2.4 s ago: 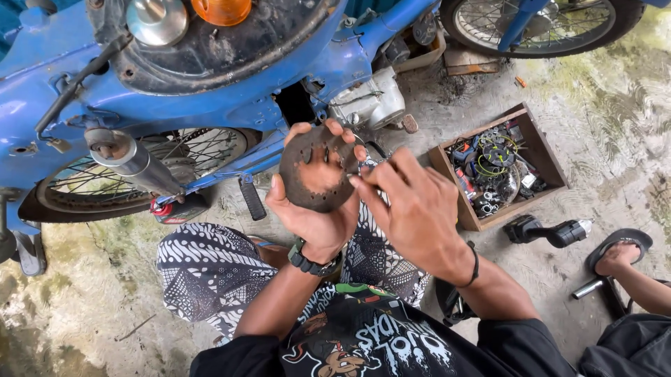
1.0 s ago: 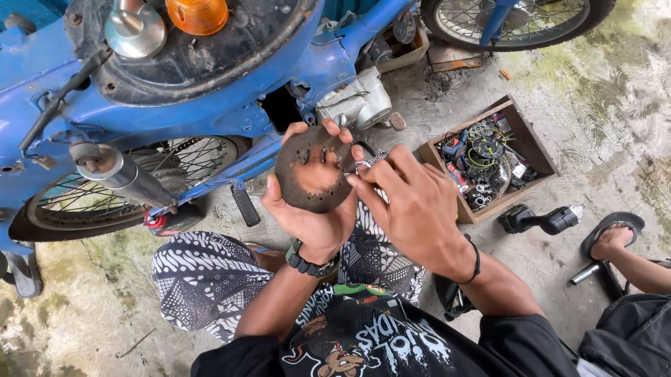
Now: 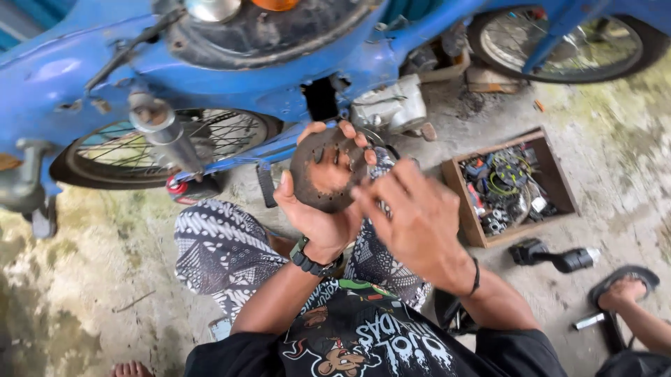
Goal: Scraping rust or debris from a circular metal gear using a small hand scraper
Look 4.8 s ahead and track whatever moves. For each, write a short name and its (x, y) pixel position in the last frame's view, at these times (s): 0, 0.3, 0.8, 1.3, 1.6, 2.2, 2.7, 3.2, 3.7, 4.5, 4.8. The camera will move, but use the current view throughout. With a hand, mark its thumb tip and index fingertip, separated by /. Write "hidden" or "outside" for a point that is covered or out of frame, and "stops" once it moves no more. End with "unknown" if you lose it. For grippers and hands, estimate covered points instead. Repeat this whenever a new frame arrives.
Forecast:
rusty ring-shaped clutch plate: (328, 170) (280, 183) (245, 189) (238, 185) (240, 185) (232, 189) (236, 193) (240, 190) (245, 205) (254, 216) (250, 225)
yellow utility knife: hidden hidden hidden (310, 205) (316, 196) (316, 217) hidden hidden hidden hidden hidden
left hand: (286, 172)/(321, 128) (238, 194)/(267, 144) (198, 203)/(225, 148) (193, 197)/(217, 143) (194, 195)/(222, 141) (184, 208)/(214, 146) (189, 211)/(218, 150) (193, 210)/(220, 144) (199, 226)/(229, 157) (208, 235)/(234, 168) (206, 249)/(234, 175)
right hand: (358, 189)/(379, 196) (308, 215)/(320, 209) (279, 217)/(295, 215) (279, 195)/(300, 197) (286, 185)/(301, 184) (282, 208)/(306, 205) (295, 192)/(309, 190) (297, 195)/(316, 193) (291, 225)/(302, 219) (304, 211)/(325, 208) (308, 221)/(327, 220)

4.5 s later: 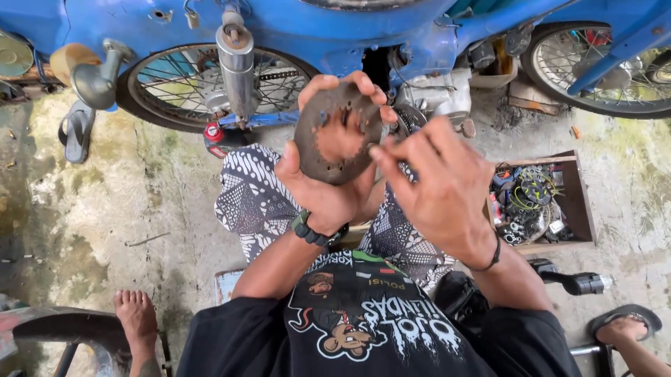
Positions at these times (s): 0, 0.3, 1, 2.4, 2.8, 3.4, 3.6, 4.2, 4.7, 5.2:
rusty ring-shaped clutch plate: (338, 134) (337, 139) (333, 145) (334, 143) (331, 136) (329, 132) (323, 129) (306, 117) (307, 116) (310, 122)
yellow utility knife: hidden hidden hidden hidden hidden hidden hidden (404, 158) (392, 168) (393, 152)
left hand: (291, 141)/(331, 82) (290, 151)/(333, 86) (285, 154)/(328, 91) (288, 155)/(330, 95) (286, 149)/(326, 90) (287, 144)/(327, 87) (281, 139)/(319, 87) (255, 123)/(290, 65) (262, 124)/(287, 64) (264, 117)/(306, 75)
right hand: (375, 149)/(397, 149) (376, 159)/(395, 161) (375, 165)/(398, 170) (376, 153)/(399, 158) (367, 165)/(389, 167) (360, 157)/(379, 157) (354, 151)/(374, 151) (399, 156)/(404, 123) (377, 168)/(380, 148) (387, 157)/(389, 137)

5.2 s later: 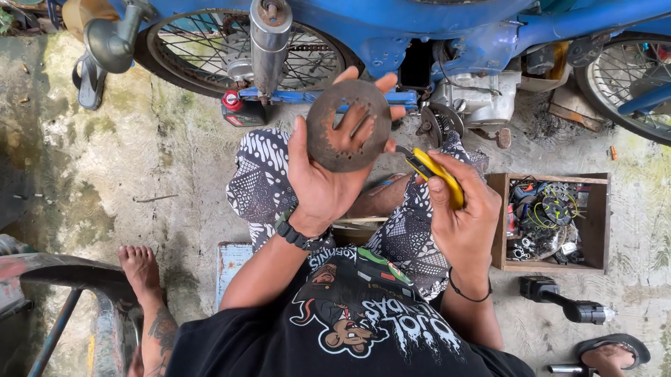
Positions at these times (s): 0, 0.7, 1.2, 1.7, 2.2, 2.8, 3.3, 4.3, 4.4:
rusty ring-shaped clutch plate: (348, 126) (360, 153) (362, 160) (364, 165) (365, 165) (363, 167) stops
yellow utility knife: (433, 174) (407, 160) (403, 173) (410, 175) (406, 176) (387, 190) (386, 190) (391, 184) (385, 190)
left hand: (300, 113)/(353, 70) (317, 142)/(372, 102) (323, 152)/(374, 113) (327, 157)/(377, 118) (329, 160)/(379, 121) (323, 160)/(377, 119) (323, 161)/(376, 123) (324, 159)/(378, 132) (323, 159)/(377, 136)
right hand: (425, 178)/(432, 156) (411, 161)/(415, 139) (404, 174)/(407, 165) (407, 172)/(411, 165) (404, 174)/(407, 163) (387, 189)/(388, 177) (389, 194)/(388, 178) (390, 190)/(398, 176) (385, 198)/(392, 183)

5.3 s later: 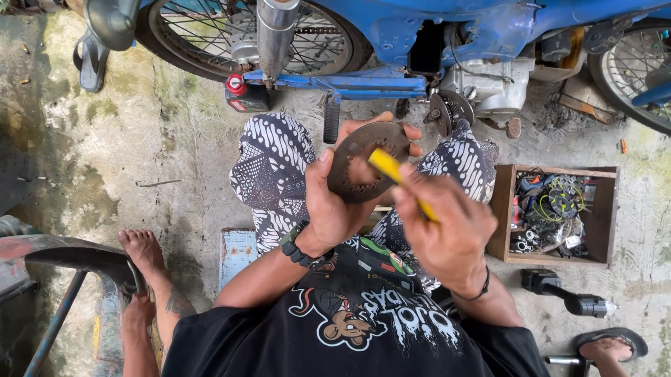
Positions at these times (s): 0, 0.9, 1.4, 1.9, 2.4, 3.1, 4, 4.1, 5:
rusty ring-shaped clutch plate: (368, 161) (366, 160) (365, 162) (364, 165) (369, 152) (358, 152) (358, 159) stops
yellow utility knife: (398, 179) (398, 177) (384, 182) (390, 177) (422, 146) (389, 167) (383, 178) (390, 171) (385, 175)
left hand: (330, 148)/(386, 120) (326, 144)/(390, 115) (293, 141)/(397, 126) (290, 135)/(395, 128) (331, 132)/(370, 118) (314, 129)/(382, 100) (320, 121)/(379, 142) (323, 129)/(386, 132) (323, 135)/(389, 132)
right hand: (399, 188)/(405, 171) (400, 183)/(405, 165) (390, 192)/(397, 178) (396, 187)/(399, 173) (409, 152)/(428, 122) (385, 168)/(389, 155) (380, 178)/(384, 169) (391, 173)/(394, 164) (389, 179)/(389, 171)

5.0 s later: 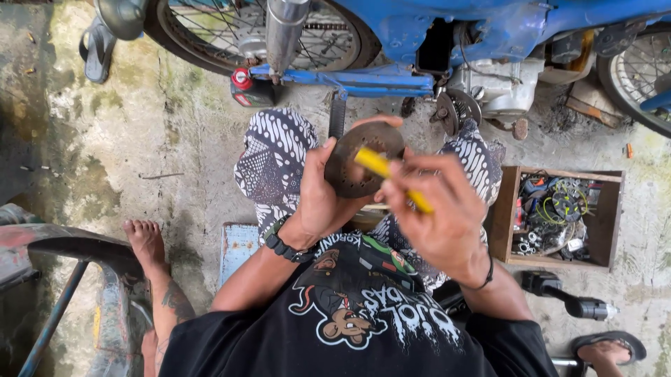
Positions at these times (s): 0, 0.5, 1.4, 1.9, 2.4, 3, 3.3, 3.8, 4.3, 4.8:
yellow utility knife: (390, 176) (405, 170) (405, 171) (391, 183) (388, 185) (395, 181) (388, 185) (401, 179) (407, 174) (399, 181)
left hand: (329, 133)/(395, 132) (330, 133)/(395, 135) (335, 139)/(397, 123) (336, 129)/(394, 153) (342, 140)/(398, 126) (339, 139)/(402, 119) (343, 130)/(406, 133) (335, 143)/(400, 123) (336, 137)/(396, 140) (331, 145)/(400, 118)
right hand: (394, 180)/(395, 172) (403, 172)/(408, 161) (404, 174)/(409, 165) (392, 188)/(393, 176) (388, 191)/(389, 178) (397, 186)/(398, 178) (387, 190)/(390, 180) (407, 183)/(407, 175) (409, 176)/(413, 166) (398, 185)/(403, 175)

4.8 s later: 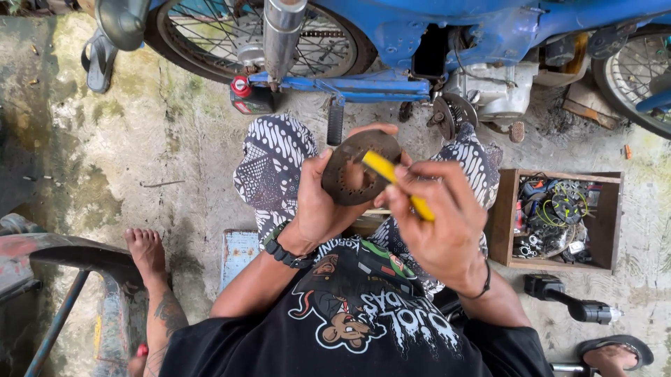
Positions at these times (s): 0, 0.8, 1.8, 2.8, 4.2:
yellow utility knife: (394, 181) (405, 172) (407, 174) (413, 176) (407, 171)
left hand: (326, 148)/(394, 119) (317, 150)/(380, 119) (322, 154)/(364, 141) (319, 163)/(351, 153) (338, 164)/(382, 137)
right hand: (394, 185)/(398, 176) (406, 170)/(412, 163) (409, 173)/(412, 170) (417, 176)/(416, 168) (392, 160)/(399, 141)

